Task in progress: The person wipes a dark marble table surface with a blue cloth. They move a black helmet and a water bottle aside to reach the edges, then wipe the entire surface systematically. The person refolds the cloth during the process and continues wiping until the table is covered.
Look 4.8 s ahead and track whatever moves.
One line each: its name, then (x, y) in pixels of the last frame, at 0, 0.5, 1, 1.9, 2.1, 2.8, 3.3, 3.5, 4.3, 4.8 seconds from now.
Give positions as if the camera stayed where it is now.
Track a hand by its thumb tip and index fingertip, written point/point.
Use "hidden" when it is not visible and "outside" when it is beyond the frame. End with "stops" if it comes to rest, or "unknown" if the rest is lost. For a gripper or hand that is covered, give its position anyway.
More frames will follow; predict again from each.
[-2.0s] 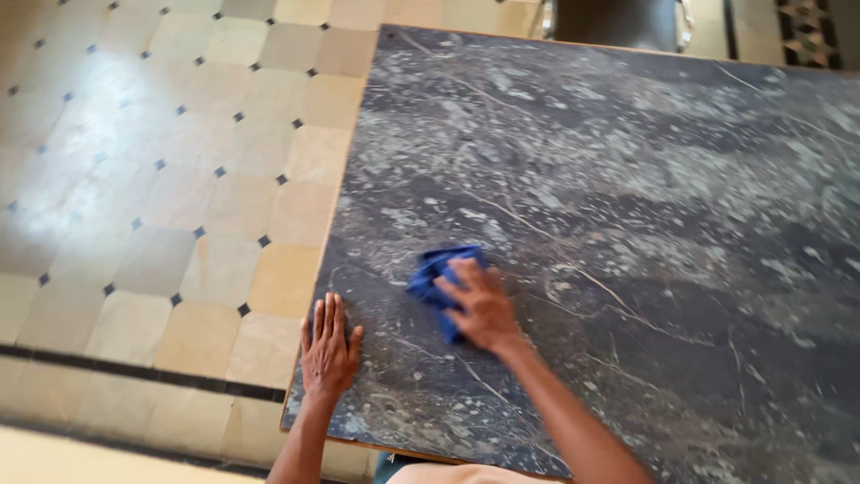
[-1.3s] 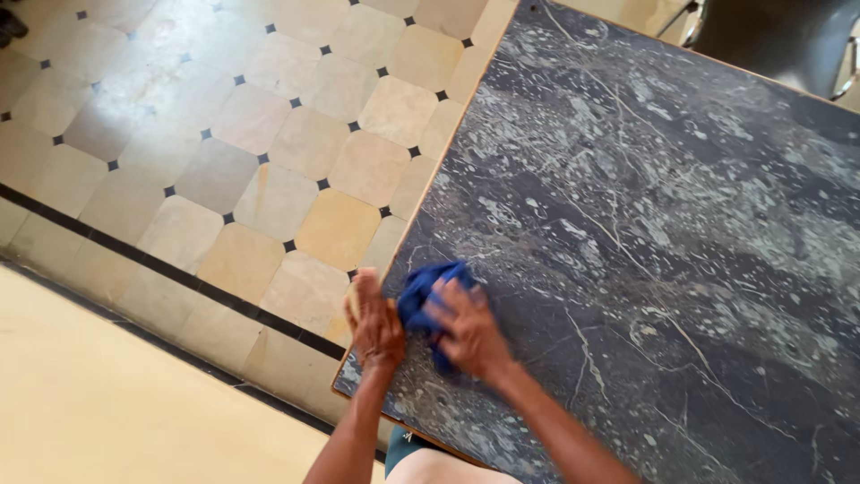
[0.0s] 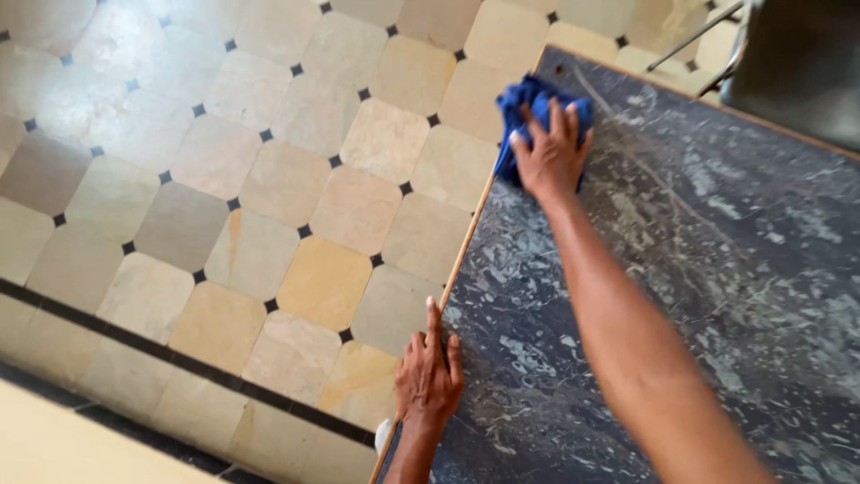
blue cloth: (540, 124) (462, 324) (603, 195) outside outside outside outside outside outside outside
left hand: (453, 338)/(426, 302) (415, 341)/(399, 299) (404, 319)/(379, 294) (471, 388)/(468, 339) outside/(495, 427) outside outside outside outside outside
right hand: (512, 134)/(524, 104) (439, 350)/(439, 311) (574, 202)/(597, 176) outside outside outside outside outside outside outside

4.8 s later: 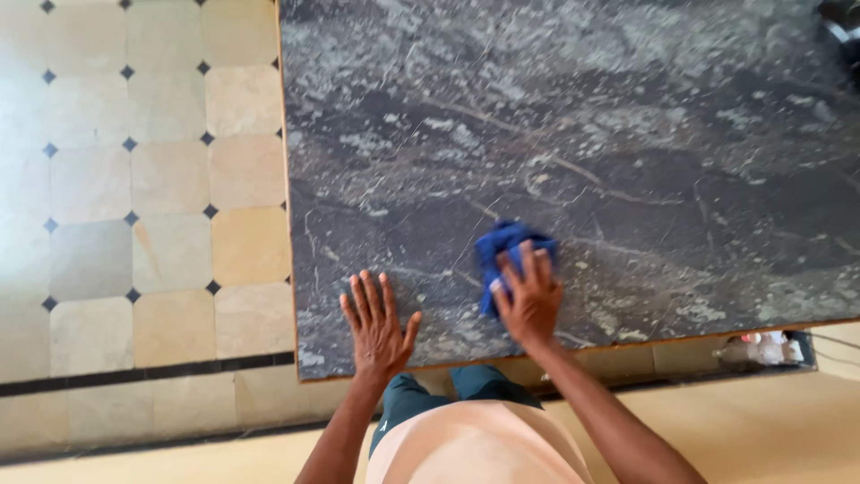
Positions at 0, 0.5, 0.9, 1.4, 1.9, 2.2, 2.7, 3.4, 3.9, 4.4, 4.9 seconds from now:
blue cloth: (512, 263) (547, 193) (498, 258) (755, 244) (712, 215) (716, 155) (728, 124) (748, 144) (604, 145) (700, 152) (528, 151)
left hand: (416, 312)/(380, 276) (379, 320)/(350, 288) (424, 293)/(390, 265) (468, 283)/(434, 254) (434, 249)/(397, 230) (477, 188)/(433, 181) (484, 192)/(448, 178) (483, 145)/(449, 127) (483, 144)/(452, 125) (477, 151)/(453, 126) (479, 154)/(461, 130)
right hand: (499, 281)/(508, 253) (524, 198)/(543, 177) (496, 288)/(488, 255) (730, 254)/(754, 227) (682, 234)/(702, 201) (691, 174)/(705, 147) (704, 137)/(722, 112) (728, 159)/(742, 131) (584, 172)/(592, 140) (682, 169)/(694, 143) (523, 181)/(515, 149)

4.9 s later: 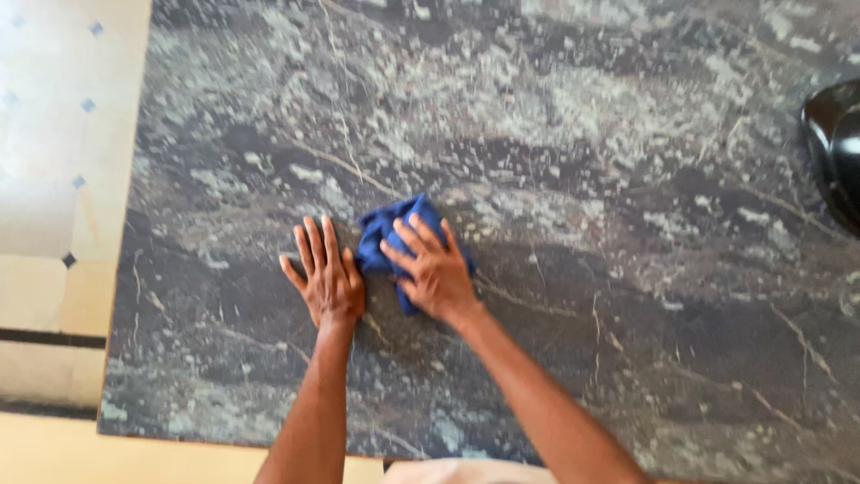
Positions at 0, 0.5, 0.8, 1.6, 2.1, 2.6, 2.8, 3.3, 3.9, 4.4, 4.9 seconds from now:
blue cloth: (407, 245) (513, 164) (470, 122) (369, 197) (468, 179) (765, 237) (691, 232) (661, 306) (517, 301) (619, 271) (376, 304)
left hand: (345, 250)/(322, 219) (350, 267)/(324, 236) (356, 275)/(330, 242) (359, 264)/(329, 232) (335, 204)/(305, 171) (370, 211)/(343, 176) (379, 216)/(352, 179) (406, 247)/(372, 212) (453, 305)/(447, 268) (254, 348)/(217, 329) (120, 356)/(87, 329)
right hand: (401, 283)/(386, 247) (510, 172)/(514, 144) (448, 144)/(441, 113) (383, 232)/(352, 206) (451, 211)/(452, 175) (738, 232)/(778, 211) (655, 232)/(692, 207) (658, 327)/(656, 304) (509, 339)/(503, 305) (576, 275)/(609, 247) (375, 327)/(364, 294)

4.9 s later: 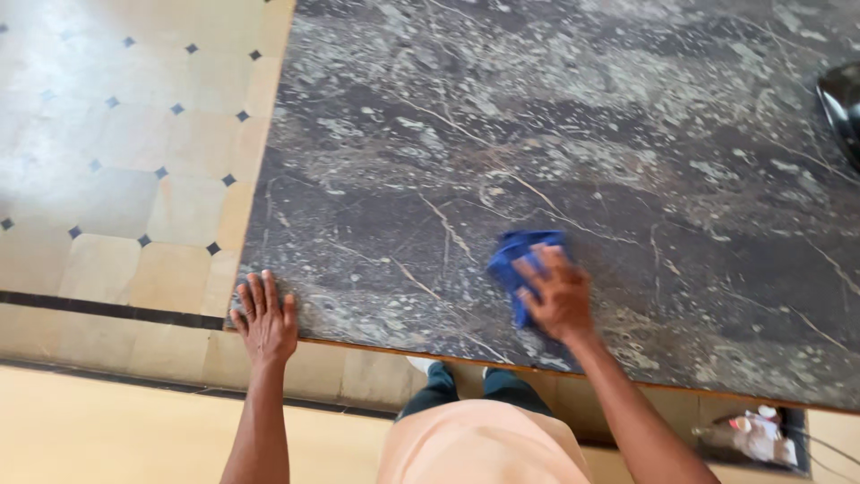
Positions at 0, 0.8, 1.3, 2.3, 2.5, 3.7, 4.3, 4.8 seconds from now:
blue cloth: (527, 272) (654, 153) (368, 423) (455, 385) (459, 353) (439, 288) (458, 348) (520, 346)
left hand: (295, 297)/(273, 271) (282, 321)/(256, 295) (336, 352)/(323, 343) (411, 382)/(424, 324) (396, 354)/(394, 290) (366, 372)/(350, 346) (369, 422)/(377, 391) (399, 286)/(373, 251)
right hand: (521, 292)/(519, 261) (607, 252)/(611, 233) (457, 429)/(450, 438) (451, 376)/(446, 347) (511, 334)/(487, 325) (532, 365)/(532, 327) (581, 378)/(572, 380) (596, 257)/(606, 234)

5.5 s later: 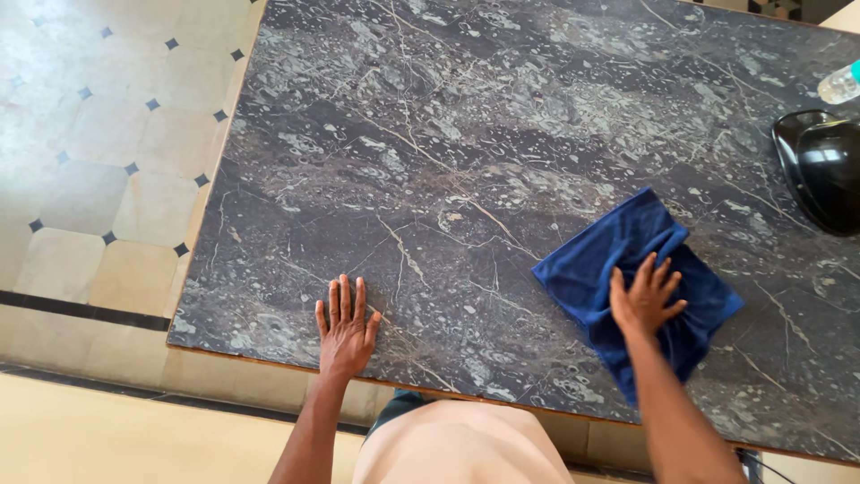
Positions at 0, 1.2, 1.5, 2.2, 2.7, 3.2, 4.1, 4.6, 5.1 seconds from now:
blue cloth: (636, 289) (589, 372) (786, 407) outside outside outside outside outside outside
left hand: (377, 315)/(358, 280) (411, 318)/(384, 285) (477, 364)/(448, 329) (654, 383)/(635, 342) (690, 374)/(652, 339) (669, 347)/(643, 313) (728, 365)/(705, 324) (725, 362)/(700, 321) (793, 390)/(780, 345)
right hand: (608, 269)/(646, 249) (542, 397)/(537, 350) (744, 395)/(781, 362) (839, 426)/outside (837, 398)/outside outside outside outside (852, 415)/outside

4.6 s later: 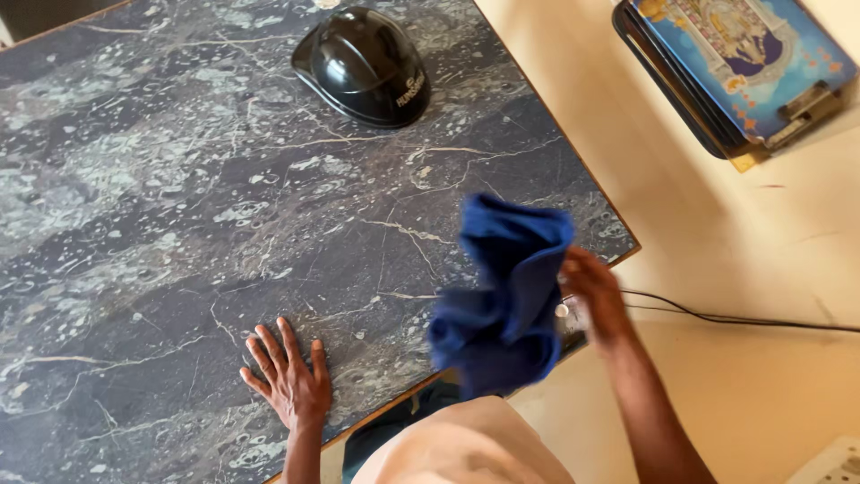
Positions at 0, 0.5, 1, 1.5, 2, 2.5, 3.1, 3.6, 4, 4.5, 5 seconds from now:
blue cloth: (503, 296) (467, 281) (583, 224) (523, 319) (564, 292) (567, 304) (557, 311) (489, 358) (595, 297) (563, 305) (475, 341)
left hand: (315, 343)/(277, 321) (375, 326)/(345, 296) (364, 333)/(331, 304) (447, 345)/(434, 304) (464, 357)/(451, 315) (436, 359)/(434, 315) (389, 339)/(380, 298) (388, 340)/(381, 299) (380, 379)/(370, 339) (374, 399)/(367, 357) (348, 413)/(350, 369)
right hand: (566, 271)/(560, 251) (431, 308)/(441, 258) (576, 211)/(602, 191) (521, 296)/(562, 285) (597, 265)/(630, 267) (608, 272)/(605, 283) (600, 281)/(606, 283) (535, 326)/(519, 332) (649, 267)/(627, 275) (609, 278)/(594, 279) (517, 310)/(506, 317)

